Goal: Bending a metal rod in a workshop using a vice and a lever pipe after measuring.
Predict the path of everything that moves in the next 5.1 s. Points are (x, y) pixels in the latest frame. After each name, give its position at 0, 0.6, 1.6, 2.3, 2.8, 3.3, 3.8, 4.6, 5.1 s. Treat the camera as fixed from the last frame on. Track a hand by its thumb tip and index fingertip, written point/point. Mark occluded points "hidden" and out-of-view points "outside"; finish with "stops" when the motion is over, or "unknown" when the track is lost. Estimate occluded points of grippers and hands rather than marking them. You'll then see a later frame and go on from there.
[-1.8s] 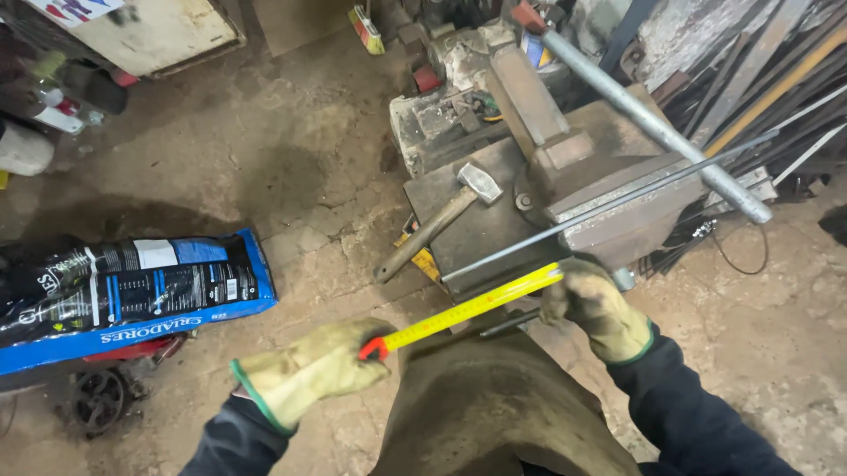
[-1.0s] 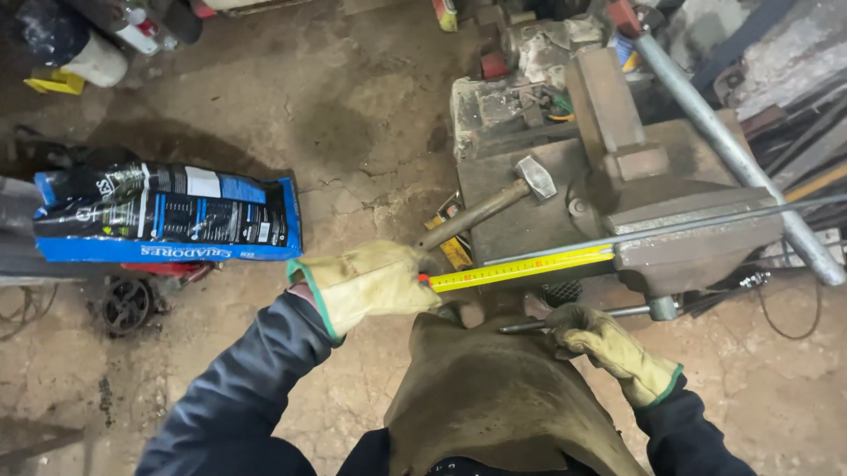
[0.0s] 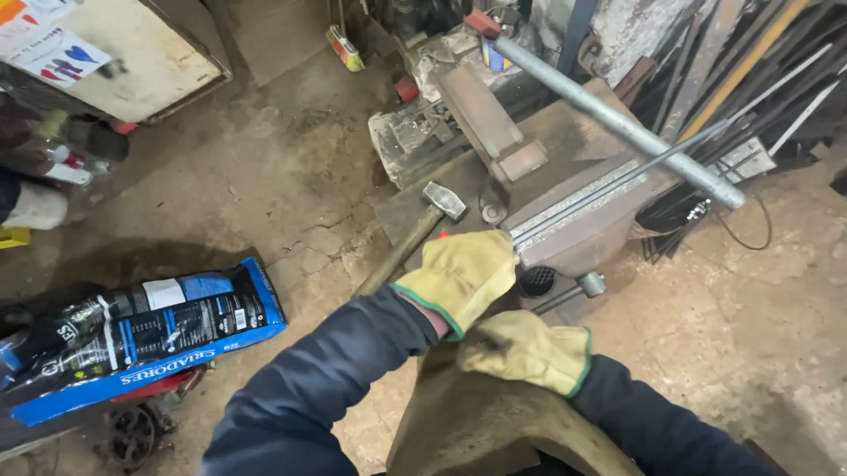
red tape measure: (445, 237) (445, 237) (445, 247) (450, 287) (446, 370) (345, 357) (346, 360) (335, 366) (341, 360)
steel vice handle: (532, 313) (585, 290) (527, 313) (522, 315) (506, 321) (506, 321) (489, 335) stops
left hand: (507, 274)/(493, 268) (502, 261)/(487, 258) (450, 249)/(444, 233) (464, 307)/(441, 268) (460, 403)/(470, 348) (360, 370)/(360, 330) (357, 375)/(343, 369) (352, 387)/(337, 378) (361, 375)/(342, 360)
right hand: (473, 363)/(475, 346) (602, 269)/(592, 280) (528, 350)/(538, 336) (508, 338)/(505, 305) (475, 358)/(475, 348) (514, 289)/(505, 303) (506, 314)/(501, 328) stops

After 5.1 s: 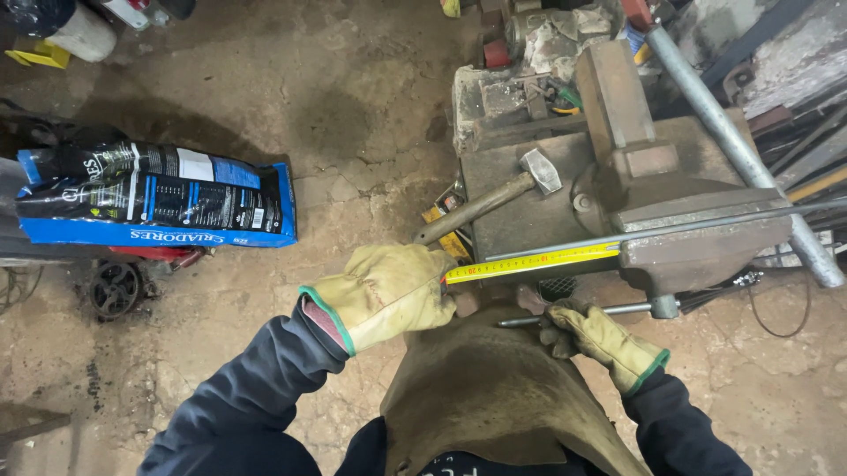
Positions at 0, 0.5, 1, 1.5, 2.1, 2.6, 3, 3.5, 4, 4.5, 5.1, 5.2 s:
red tape measure: (441, 279) (515, 261) (522, 236) (529, 211) (529, 211) (529, 211) (529, 211) (529, 211) (529, 211) (532, 207) (511, 311) (509, 318)
thin metal rod: (666, 230) (666, 230) (694, 226) (673, 224) (675, 222) (675, 222) (682, 220) (662, 219) stops
steel vice handle: (582, 315) (619, 305) (779, 293) outside (669, 291) (657, 299) (680, 294) (747, 251) (688, 241) stops
left hand: (455, 301)/(433, 281) (529, 273)/(515, 252) (620, 241)/(607, 231) (615, 247)/(596, 241) (612, 241)/(597, 236) (616, 243)/(602, 236) (617, 244)/(604, 235) (630, 243)/(600, 234) (558, 203)/(529, 198) (535, 235)/(542, 173) (511, 343)/(522, 271) (512, 349)/(523, 274)
right hand: (557, 307)/(545, 317) (555, 323)/(547, 326) (561, 326)/(559, 320) (520, 329)/(520, 306) (583, 310)/(581, 300) (634, 308)/(634, 305) (606, 309)/(599, 308) (536, 340)/(539, 320) (540, 335)/(550, 319) (556, 346)/(564, 344) (534, 311)/(536, 298) (531, 317)/(530, 306)

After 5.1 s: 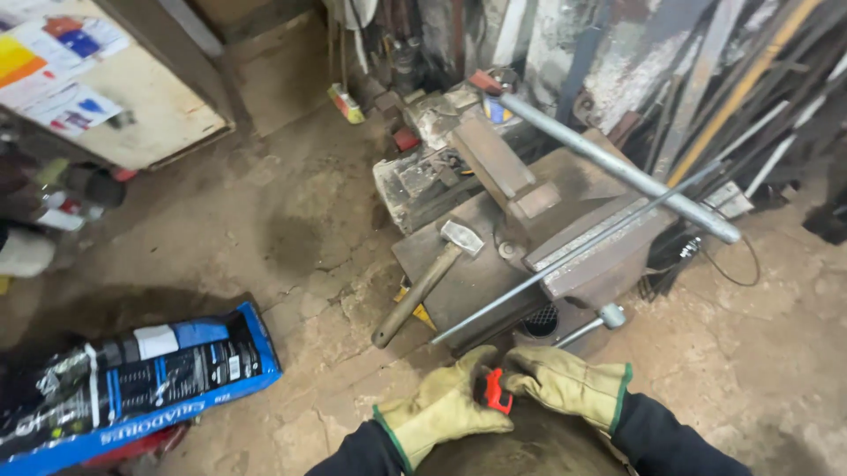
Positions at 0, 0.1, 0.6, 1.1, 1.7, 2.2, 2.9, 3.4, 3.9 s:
red tape measure: (494, 391) (494, 400) (375, 431) (389, 391) (381, 403) (407, 378) (475, 300) stops
thin metal rod: (577, 253) (577, 253) (577, 253) (577, 253) (577, 253) (577, 253) (599, 242) (598, 230) (601, 245)
steel vice handle: (562, 341) (562, 341) (562, 341) (524, 375) (523, 384) (537, 371) (555, 349) (547, 354) (547, 363)
left hand: (501, 430)/(485, 351) (503, 437)/(487, 355) (381, 462)/(393, 404) (393, 421)/(394, 382) (396, 415)/(402, 382) (414, 409)/(415, 364) (497, 326)/(475, 316) (479, 308)/(463, 326) (491, 332)/(462, 341)
right hand: (511, 387)/(511, 370) (511, 393)/(508, 379) (550, 327)/(531, 351) (555, 358)/(545, 384) (543, 369)/(534, 383) (504, 401)/(497, 378) (486, 420)/(498, 410) (484, 403)/(489, 394) (630, 381)/(618, 351)

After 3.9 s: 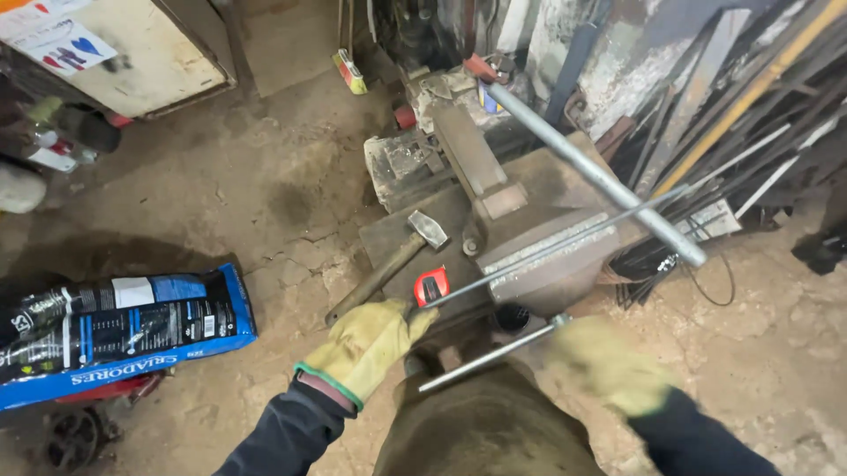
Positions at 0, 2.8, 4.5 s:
thin metal rod: (556, 247) (528, 241) (528, 241)
galvanized steel pipe: (594, 173) (285, 371) (389, 422)
left hand: (427, 318)/(400, 322) (169, 475)/(160, 457) unknown
right hand: (555, 387)/(551, 356) (271, 400)/(279, 396) outside

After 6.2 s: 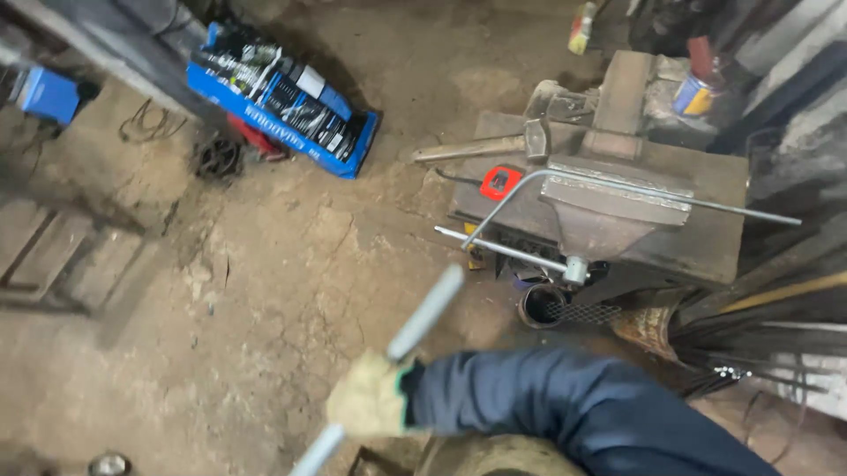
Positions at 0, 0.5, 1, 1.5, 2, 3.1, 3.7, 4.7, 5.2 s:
thin metal rod: (615, 185) (615, 185) (615, 185) (615, 185) (615, 185) (614, 157) outside outside outside
galvanized steel pipe: (380, 374) (525, 361) (626, 257) (694, 191) (715, 205) (715, 205) (715, 205) hidden hidden
right hand: (350, 412)/(366, 408) (491, 333)/(485, 334) (588, 346)/(595, 337) (689, 277)/(716, 274) (525, 233)/(551, 192) (585, 376)/(601, 378) outside/(514, 451) outside outside

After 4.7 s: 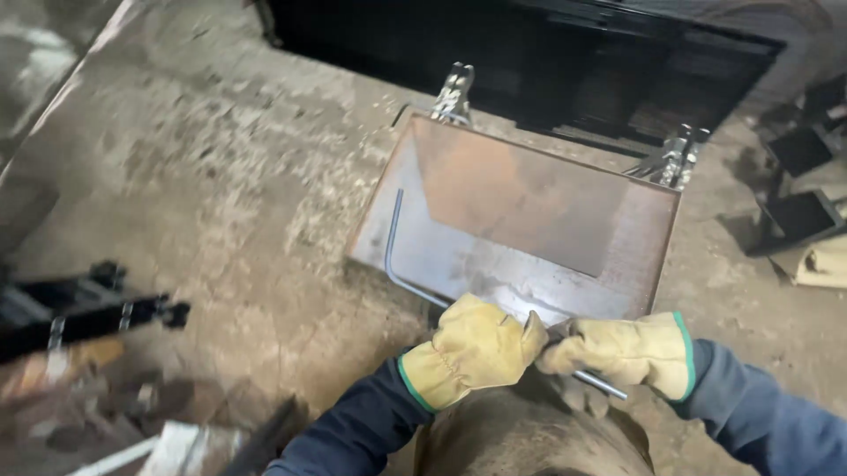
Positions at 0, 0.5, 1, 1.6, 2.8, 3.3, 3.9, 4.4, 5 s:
thin metal rod: (457, 308) (483, 251) (494, 207) (497, 207) (503, 205) (504, 208) (503, 210) (508, 204) (501, 202)
left hand: (520, 337)/(530, 313) (448, 216)/(455, 211) (474, 179)/(460, 191) (471, 181)/(452, 196) (476, 174)/(456, 189) (477, 177)/(457, 190) (477, 180)/(458, 193) (443, 167)/(439, 184) (394, 234)/(395, 243)
right hand: (558, 350)/(548, 371) (572, 292)/(577, 310) (569, 218)/(572, 214) (572, 216)/(577, 205) (574, 218)/(577, 210) (573, 222)/(576, 212) (573, 223)/(575, 215) (575, 228)/(581, 215) (563, 218)/(570, 197)

